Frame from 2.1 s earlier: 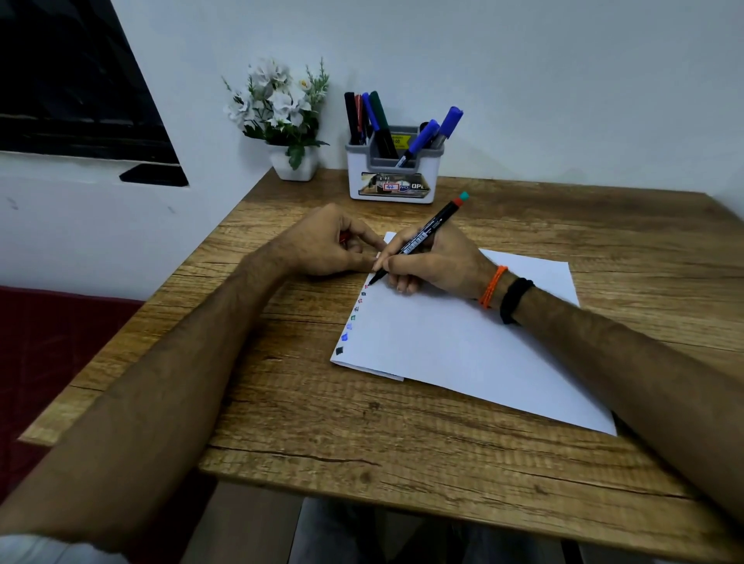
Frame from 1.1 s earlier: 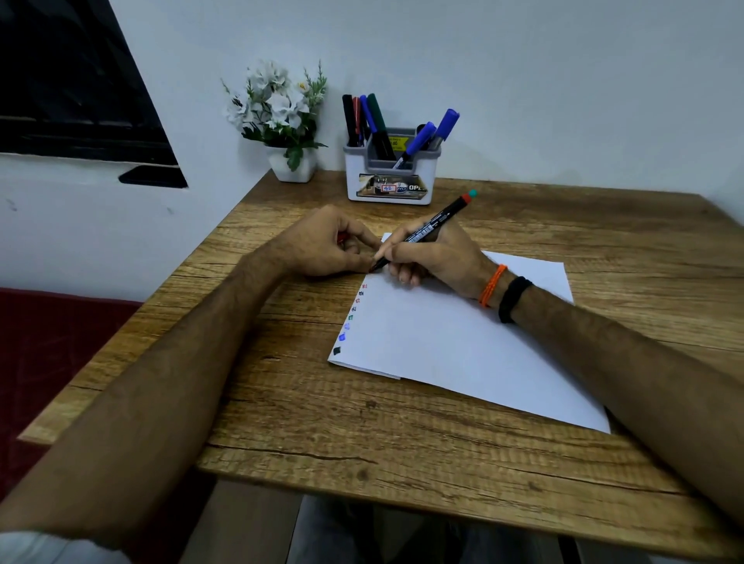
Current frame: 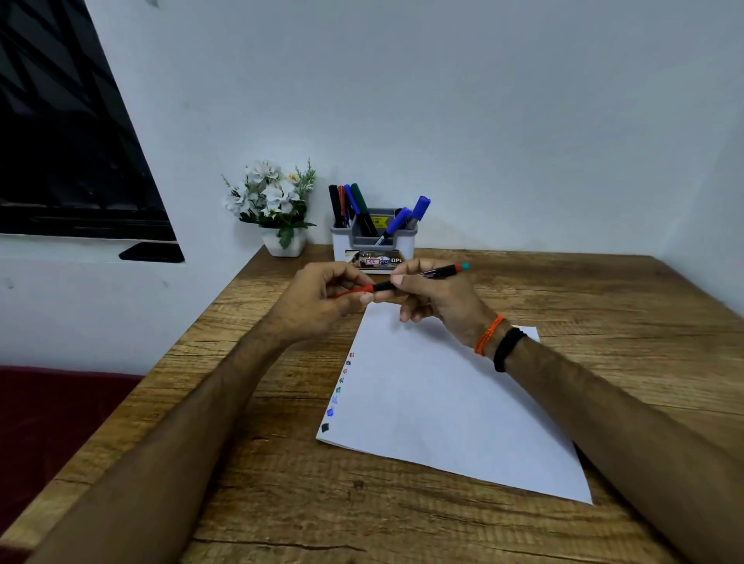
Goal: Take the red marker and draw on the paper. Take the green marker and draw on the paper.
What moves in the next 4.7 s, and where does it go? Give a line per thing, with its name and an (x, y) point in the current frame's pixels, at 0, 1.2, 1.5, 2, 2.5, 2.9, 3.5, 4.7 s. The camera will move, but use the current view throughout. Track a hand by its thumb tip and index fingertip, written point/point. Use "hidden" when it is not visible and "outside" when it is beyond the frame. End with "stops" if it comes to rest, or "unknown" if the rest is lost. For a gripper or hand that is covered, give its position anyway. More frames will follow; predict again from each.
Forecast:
red marker: (413, 278) (395, 280) (372, 286) (375, 229) (343, 175) (339, 217) stops
red marker cap: (356, 291) (348, 281) (346, 249) (374, 187) (342, 145) (337, 201) stops
green marker: (369, 222) (369, 222) (369, 222) (369, 222) hidden hidden hidden (402, 305)
green marker cap: (358, 197) (358, 197) (358, 197) (358, 197) hidden hidden hidden (367, 273)
left hand: (371, 300)/(372, 285) (368, 278)/(368, 280) (360, 264)/(335, 245) (350, 299)/(343, 284) (347, 299)/(340, 283) (347, 298)/(341, 284) (347, 298)/(341, 284) (354, 291)/(357, 262)
right hand: (393, 274)/(391, 278) (394, 270)/(407, 283) (367, 293)/(373, 258) (369, 235)/(377, 155) (336, 192)/(341, 126) (347, 206)/(336, 184) (353, 200)/(353, 177) (376, 290)/(370, 277)

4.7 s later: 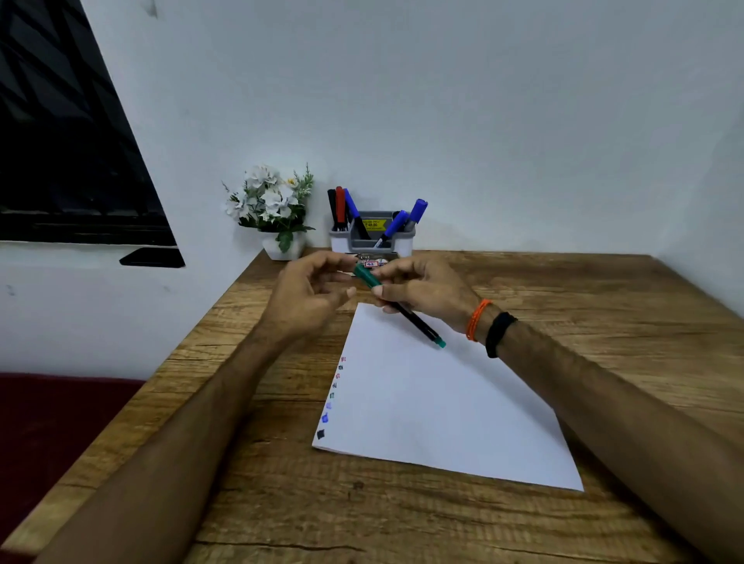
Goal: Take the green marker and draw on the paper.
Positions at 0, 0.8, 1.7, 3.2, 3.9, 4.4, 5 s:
green marker: (401, 307) (384, 267) (393, 284) (394, 309) stops
green marker cap: (366, 276) (345, 279) (354, 298) (318, 311) stops
left hand: (353, 294)/(355, 265) (349, 281)/(350, 280) (380, 295)/(385, 306) (356, 333)/(355, 312) stops
right hand: (375, 293)/(369, 280) (389, 263)/(383, 265) (373, 286)/(387, 297) (359, 334)/(351, 339) stops

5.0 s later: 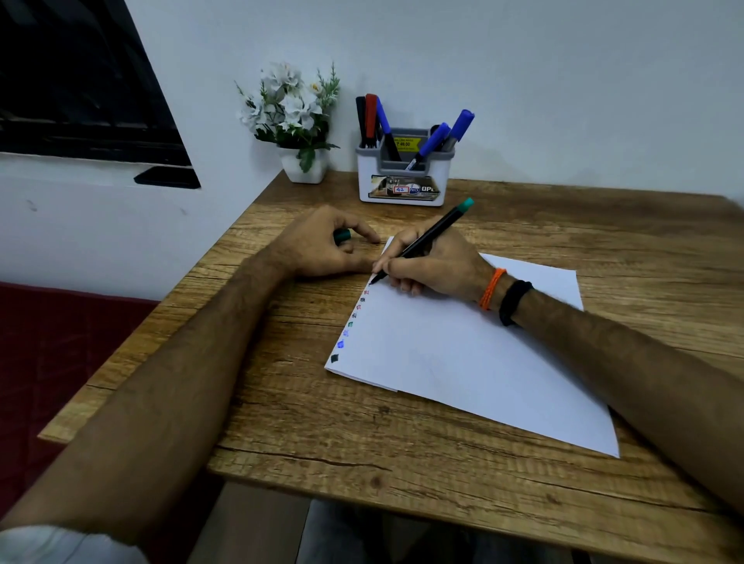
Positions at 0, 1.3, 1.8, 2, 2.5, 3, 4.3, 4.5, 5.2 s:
green marker: (423, 241) (428, 237) (445, 204) (461, 191) (434, 198) (413, 202) (399, 200) (401, 198) (390, 85)
green marker cap: (342, 235) (342, 236) (346, 208) (353, 198) (366, 207) (359, 203) (381, 149) (387, 149) (394, 35)
left hand: (382, 260)/(381, 239) (384, 261)/(381, 238) (366, 217)/(367, 200) (370, 208)/(373, 201) (389, 217)/(394, 210) (385, 210)/(383, 207) (391, 183)/(361, 152) (395, 182)/(366, 155) (371, 228)/(361, 211)
right hand: (386, 264)/(378, 269) (390, 259)/(381, 266) (399, 210)/(401, 212) (420, 184)/(417, 191) (422, 193)/(411, 194) (423, 190)/(419, 200) (398, 214)/(403, 99) (393, 215)/(398, 103) (378, 114)/(397, 0)

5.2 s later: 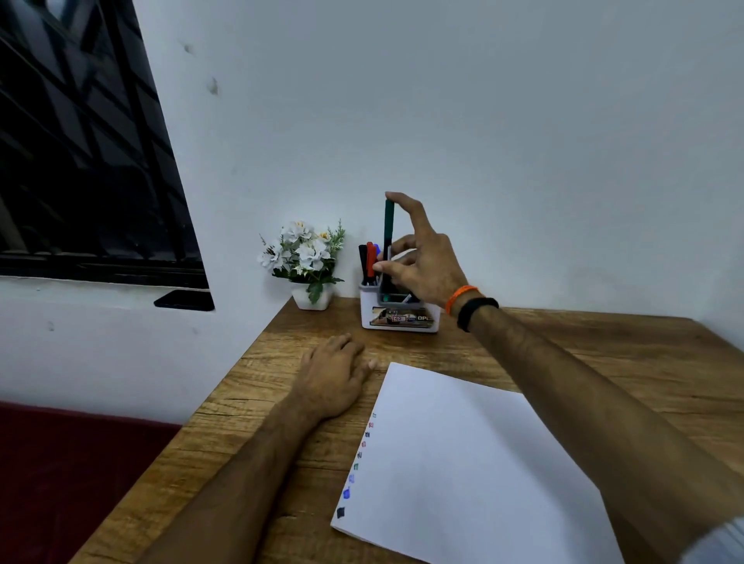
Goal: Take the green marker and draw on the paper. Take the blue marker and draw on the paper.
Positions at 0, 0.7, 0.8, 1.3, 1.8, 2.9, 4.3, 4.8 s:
green marker: (387, 250) (372, 272) (372, 274) stops
green marker cap: (389, 219) (370, 253) (371, 261) stops
blue marker with black barrel: (388, 277) (388, 277) (388, 277) (388, 277) (385, 271) (435, 350) (428, 345) (429, 341)
blue marker cap: (378, 251) (378, 251) (378, 251) (378, 251) (379, 256) (397, 322) hidden (378, 359)
left hand: (372, 358)/(363, 340) (373, 356)/(364, 339) (373, 356)/(364, 338) (372, 357)/(363, 339) (372, 357)/(363, 338) (372, 359)/(362, 342) (410, 358)/(407, 371) (417, 350)/(428, 364)
right hand: (378, 267)/(391, 193) (374, 272)/(369, 239) (383, 265)/(368, 246) (401, 250)/(378, 233) (377, 255)/(384, 245) (408, 322)/(407, 329) (405, 342)/(409, 359) (410, 333)/(422, 352)

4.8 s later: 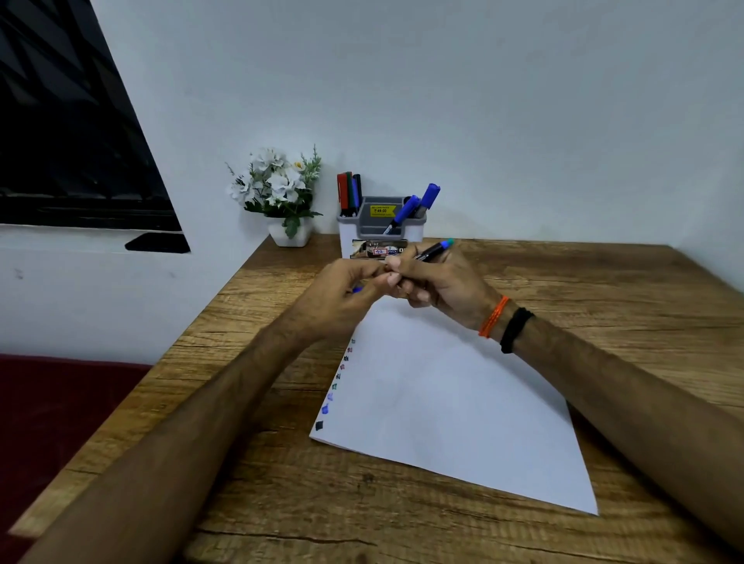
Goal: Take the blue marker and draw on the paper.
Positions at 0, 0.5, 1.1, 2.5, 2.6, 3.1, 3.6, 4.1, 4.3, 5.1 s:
blue marker with black barrel: (407, 265) (415, 273) (401, 294) (401, 294) (401, 295) (402, 295) (413, 277) (420, 259) (420, 259) (382, 269)
blue marker cap: (357, 288) (322, 296) (324, 299) (324, 298) (323, 299) (324, 299) (323, 294) (342, 270) (341, 272) (335, 269)
left hand: (395, 276)/(406, 289) (367, 310)/(354, 298) (365, 320)/(352, 299) (362, 321)/(353, 298) (362, 322)/(353, 298) (363, 322)/(352, 298) (360, 307)/(350, 289) (354, 275)/(361, 266) (354, 277)/(357, 266) (361, 267)/(359, 267)
right hand: (388, 259)/(400, 277) (401, 272)/(376, 281) (371, 316)/(366, 321) (372, 318)/(368, 321) (372, 318)/(368, 322) (373, 318)/(370, 322) (383, 281)/(369, 290) (401, 258)/(391, 260) stops

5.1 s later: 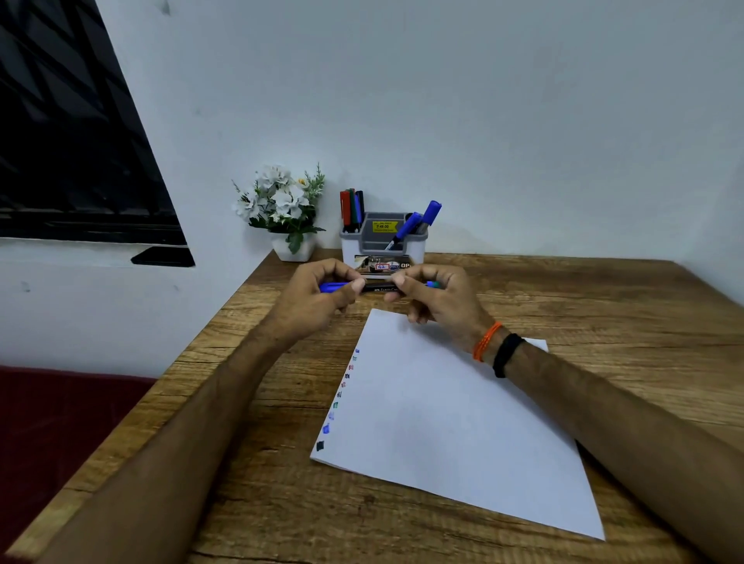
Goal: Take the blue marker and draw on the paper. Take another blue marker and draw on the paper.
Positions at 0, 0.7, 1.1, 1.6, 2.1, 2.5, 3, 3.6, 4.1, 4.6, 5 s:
blue marker with black barrel: (384, 285) (388, 284) (365, 288) (371, 277) (379, 202) (366, 171) (358, 221) stops
blue marker cap: (337, 286) (344, 284) (357, 244) (377, 240) (383, 169) (370, 139) (356, 203) stops
blue-capped marker: (401, 234) (401, 234) (401, 234) (401, 234) (401, 234) (401, 234) (401, 234) (395, 238) (396, 184) (402, 268) (400, 296)
left hand: (363, 283)/(361, 283) (367, 282)/(365, 276) (366, 266)/(341, 248) (357, 257)/(350, 255) (362, 308)/(349, 296) (361, 306)/(349, 290) (361, 306)/(349, 289) (361, 307)/(349, 291) (361, 307)/(350, 292) (354, 284)/(346, 266) (364, 289)/(364, 280)
right hand: (396, 275)/(389, 278) (399, 275)/(399, 284) (363, 308)/(366, 256) (363, 297)/(376, 206) (373, 225)/(381, 137) (361, 191)/(370, 112) (366, 205)/(351, 181) (369, 225)/(377, 210) (386, 176)/(393, 174) (372, 260)/(377, 261) (392, 306)/(398, 296)

